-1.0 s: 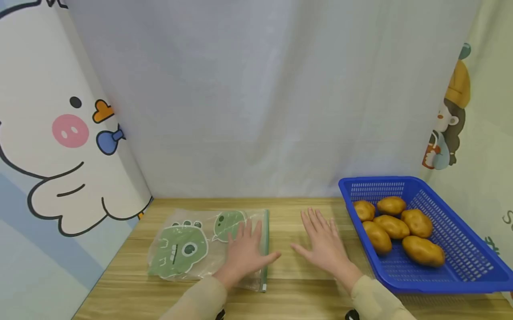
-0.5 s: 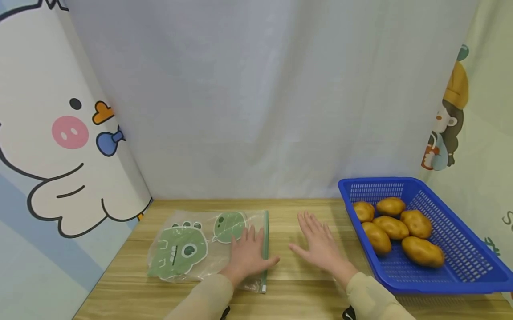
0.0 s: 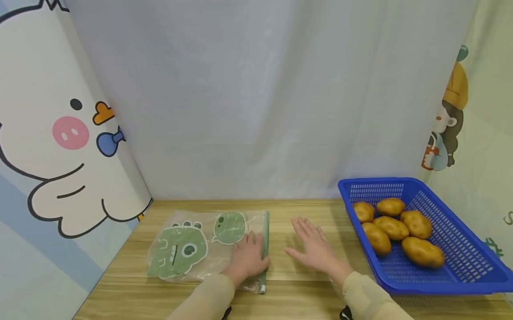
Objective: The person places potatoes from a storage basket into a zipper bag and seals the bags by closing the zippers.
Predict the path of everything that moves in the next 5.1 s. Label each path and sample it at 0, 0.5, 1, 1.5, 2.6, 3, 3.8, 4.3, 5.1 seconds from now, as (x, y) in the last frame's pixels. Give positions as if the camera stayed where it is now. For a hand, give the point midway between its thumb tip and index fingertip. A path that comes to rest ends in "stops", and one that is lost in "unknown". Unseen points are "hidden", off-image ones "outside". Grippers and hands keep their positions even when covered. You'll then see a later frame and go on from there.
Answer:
clear zipper bag with green dinosaur print: (210, 247) (210, 246) (215, 243) (221, 241) (236, 227) (238, 230) (240, 224) stops
left hand: (261, 240) (256, 233) (255, 234) (257, 227) (230, 204) (225, 207) (240, 203) stops
right hand: (284, 228) (279, 223) (277, 224) (273, 227) (285, 216) (293, 222) (294, 216) (291, 211) (321, 191)

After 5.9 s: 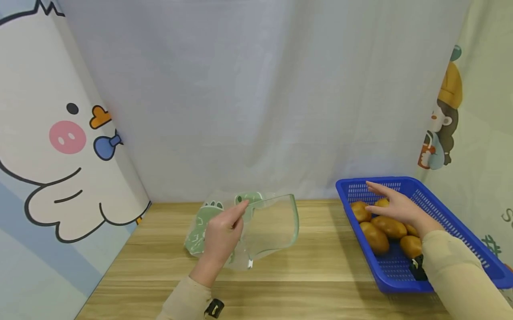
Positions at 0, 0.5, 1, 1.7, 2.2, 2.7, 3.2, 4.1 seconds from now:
oval brown potato: (389, 227) (389, 227) (389, 227) (384, 228) (382, 219) (372, 202) (344, 199) (289, 221)
right hand: (356, 193) (366, 203) (370, 211) (369, 221) (367, 210) (358, 191) (333, 190) (278, 215)

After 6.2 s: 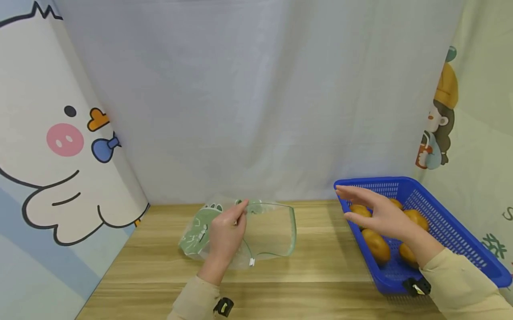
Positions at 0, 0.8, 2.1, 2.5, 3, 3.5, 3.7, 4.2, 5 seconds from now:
lumpy brown potato: (376, 247) (376, 247) (376, 247) (378, 247) (378, 235) (369, 225) (358, 226) (318, 235) (283, 226)
right hand: (332, 200) (361, 216) (359, 234) (360, 234) (364, 221) (355, 211) (345, 212) (307, 221) (275, 213)

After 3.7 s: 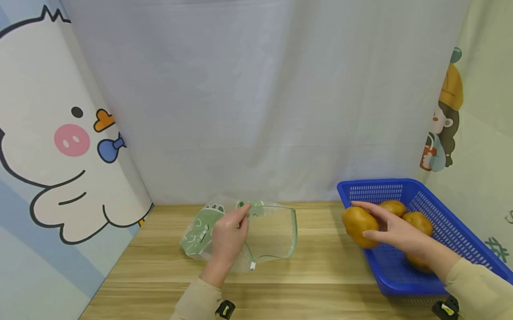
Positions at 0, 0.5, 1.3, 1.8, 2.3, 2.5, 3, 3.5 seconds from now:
lumpy brown potato: (362, 228) (320, 236) (286, 227) (276, 224) (271, 234) (249, 249) stops
right hand: (348, 213) (310, 222) (278, 214) (267, 215) (263, 217) (262, 219) (274, 217) (310, 202)

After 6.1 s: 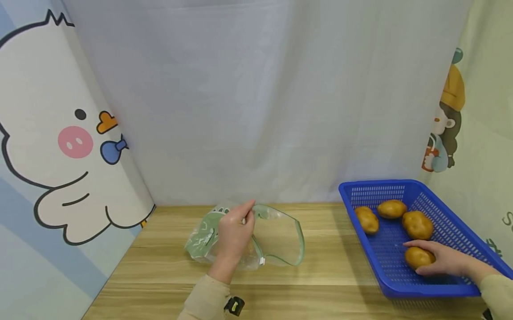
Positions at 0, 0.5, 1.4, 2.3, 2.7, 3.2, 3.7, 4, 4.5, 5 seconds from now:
large brown potato: hidden (423, 245) (371, 233) (311, 234) (288, 234) (275, 228) (262, 242) (254, 251) stops

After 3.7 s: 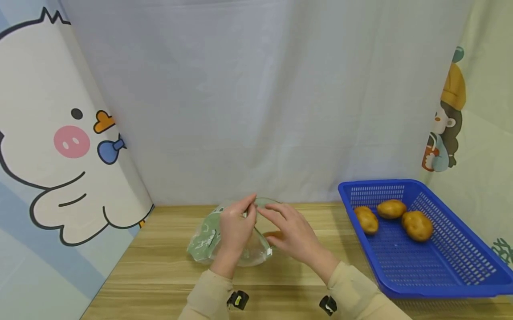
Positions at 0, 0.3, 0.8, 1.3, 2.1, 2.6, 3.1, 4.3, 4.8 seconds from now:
large brown potato: (261, 243) (253, 252) stops
small brown potato: (366, 220) (366, 220) (366, 220) (366, 220) (366, 220) (366, 220) (366, 221) (352, 199) (333, 202)
right hand: (259, 221) (263, 222) (285, 209) (336, 176) (352, 194) (349, 204) (351, 213) (340, 189) (323, 193)

